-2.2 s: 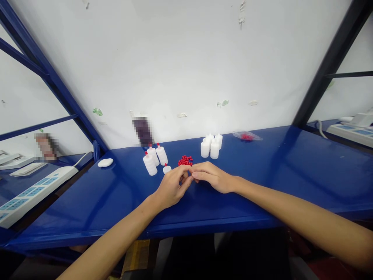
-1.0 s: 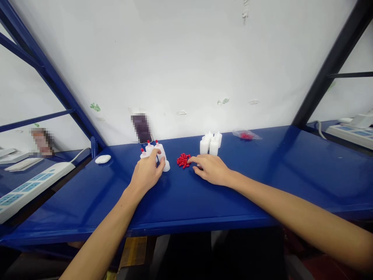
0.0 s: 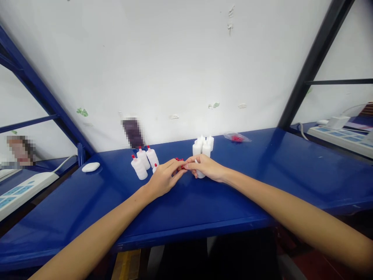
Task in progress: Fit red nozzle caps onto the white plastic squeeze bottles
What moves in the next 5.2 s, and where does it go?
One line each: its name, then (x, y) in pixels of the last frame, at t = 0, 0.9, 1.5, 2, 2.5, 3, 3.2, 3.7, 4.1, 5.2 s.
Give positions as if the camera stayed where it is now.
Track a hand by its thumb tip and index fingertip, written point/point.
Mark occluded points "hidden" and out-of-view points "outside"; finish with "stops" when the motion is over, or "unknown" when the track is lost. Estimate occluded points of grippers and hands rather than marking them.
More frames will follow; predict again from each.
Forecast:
white plastic nozzle lid: (199, 172) (186, 170) (182, 172) (174, 168) (167, 164) (161, 161) (157, 161) (148, 183) (133, 196) (156, 163)
small red nozzle cap: hidden (178, 172) (176, 172) (168, 167) (161, 162) (154, 158) (150, 157) (143, 175) (136, 192) (151, 160)
left hand: (184, 171)/(187, 163) (175, 173)/(181, 170) (173, 173)/(175, 172) (178, 176)/(180, 174) (180, 176)/(181, 175) (158, 158)/(153, 161) (155, 158)/(150, 159) (154, 155)/(152, 155) (142, 188)/(138, 184) (153, 163)/(153, 162)
right hand: (184, 165)/(186, 168) (177, 173)/(174, 166) (176, 175)/(173, 170) (178, 175)/(175, 176) (180, 176)/(173, 170) (180, 167)/(179, 165) (183, 168)/(180, 165) (183, 171)/(183, 172) (182, 174)/(182, 175) (182, 178)/(182, 178)

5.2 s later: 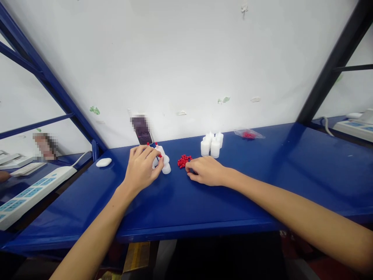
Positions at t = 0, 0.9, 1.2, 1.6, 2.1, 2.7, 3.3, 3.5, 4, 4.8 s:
white plastic nozzle lid: hidden (196, 172) (195, 172) (197, 171) hidden hidden (162, 155) (164, 159) stops
white plastic nozzle lid: hidden hidden hidden hidden hidden hidden (215, 134) (220, 133) (219, 210) hidden
small red nozzle cap: hidden (185, 167) (184, 165) (185, 165) (187, 165) (189, 165) (156, 150) (158, 151) (161, 154) (161, 154)
left hand: (162, 159)/(161, 158) (183, 169)/(186, 164) (185, 167)/(187, 161) (186, 171)/(192, 169) (188, 175)/(193, 174) (189, 176)/(195, 173) (160, 151)/(157, 150) (164, 155)/(161, 153) (199, 200)/(203, 186) outside/(236, 258)
right hand: (190, 175)/(191, 175) (186, 164)/(185, 170) (187, 163)/(186, 167) (191, 165)/(181, 156) (190, 175)/(175, 160) (190, 174)/(177, 163) (214, 140)/(209, 126) (218, 135)/(217, 122) (216, 132)/(217, 132) (215, 140)/(214, 141)

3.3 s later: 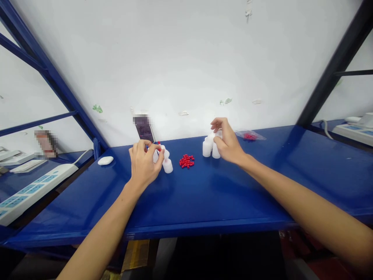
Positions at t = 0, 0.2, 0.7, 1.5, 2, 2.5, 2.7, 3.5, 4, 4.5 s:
white plastic nozzle lid: (218, 134) (223, 133) (221, 208) hidden hidden (223, 183) (196, 147) (200, 161) (201, 155) (200, 156)
stack of white nozzle lids: (216, 152) (216, 152) (216, 152) (216, 152) (216, 153) (215, 156) (206, 167) (203, 173) (206, 166) (206, 166)
left hand: (163, 150)/(160, 149) (166, 154)/(163, 152) (201, 198)/(206, 184) outside/(236, 257) (230, 271)/(241, 259) (229, 189)/(233, 183) (198, 146)/(196, 146) (191, 154)/(196, 153) (186, 163)/(186, 166) (187, 166)/(187, 165)
right hand: (217, 139)/(212, 126) (221, 135)/(220, 122) (219, 132)/(220, 131) (217, 140)/(215, 141) (207, 143)/(215, 145) (211, 147)/(213, 149) (199, 157)/(203, 161) (197, 168)/(197, 169) (198, 157)/(191, 152) (194, 158)/(193, 159)

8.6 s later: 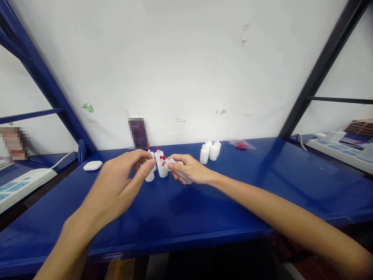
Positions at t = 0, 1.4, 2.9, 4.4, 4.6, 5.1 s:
white plastic nozzle lid: (170, 163) (162, 159) stops
stack of white nozzle lids: (185, 177) hidden (205, 175) hidden hidden hidden
white plastic nozzle lid: hidden hidden (200, 170) (155, 192) stops
small red nozzle cap: (163, 163) (161, 154) stops
left hand: (140, 188)/(141, 182) (185, 167)/(182, 170) (197, 170)/(197, 167) (150, 191)/(155, 183) (162, 192)/(169, 186) (191, 161)/(193, 158)
right hand: (168, 165)/(165, 169) (193, 163)/(193, 169) (198, 170)/(199, 177) (179, 183)/(175, 180) (180, 181)/(178, 182) (195, 154)/(198, 167)

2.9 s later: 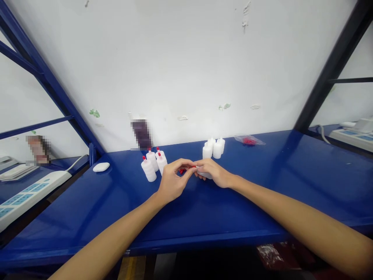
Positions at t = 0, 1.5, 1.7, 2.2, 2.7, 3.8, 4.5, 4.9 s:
white plastic nozzle lid: (199, 169) (154, 192) stops
white plastic nozzle lid: hidden hidden hidden (205, 169) hidden (155, 183) (151, 184) (151, 184)
white plastic nozzle lid: hidden hidden hidden hidden hidden hidden (208, 149) (205, 172)
small red nozzle cap: (195, 166) hidden hidden hidden (148, 188) hidden hidden hidden
small red nozzle cap: hidden hidden hidden (192, 157) hidden (149, 179) stops
left hand: (196, 169)/(197, 166) (150, 191)/(155, 182) (162, 192)/(168, 186) (190, 160)/(191, 157) (193, 173)/(198, 171) (150, 180)/(150, 181) (150, 184)/(146, 174) (187, 180)/(188, 176)
right hand: (198, 170)/(199, 177) (179, 182)/(177, 180) (180, 181)/(179, 181) (193, 152)/(197, 166) (191, 171)/(188, 169) (203, 150)/(199, 146) (210, 150)/(205, 149) (200, 166)/(194, 172)

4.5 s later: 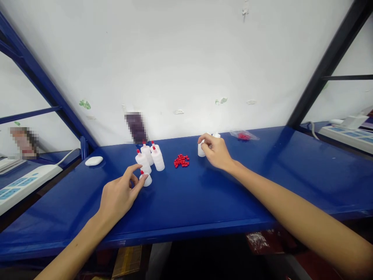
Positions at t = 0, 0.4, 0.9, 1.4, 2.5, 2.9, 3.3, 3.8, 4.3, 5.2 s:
white plastic nozzle lid: (203, 143) (200, 166) (200, 165) (200, 167) (199, 170) (168, 170) (138, 169) (145, 171) stops
small red nozzle cap: hidden hidden hidden (191, 162) hidden hidden hidden (139, 168) stops
left hand: (144, 177)/(140, 168) (182, 174)/(183, 170) (182, 169)/(183, 170) (190, 164)/(195, 159) (193, 167)/(196, 165) (192, 169)/(196, 165) (136, 166)/(133, 167) (142, 171)/(140, 170) (163, 191)/(165, 190) (178, 168)/(177, 169)
right hand: (205, 144)/(200, 144) (195, 160)/(188, 165) (194, 160)/(189, 165) (193, 157)/(197, 172) (191, 164)/(184, 163) (190, 167)/(184, 162) (182, 168)/(178, 164) (190, 166)/(185, 164) (189, 168)/(180, 163) (207, 128)/(200, 124)

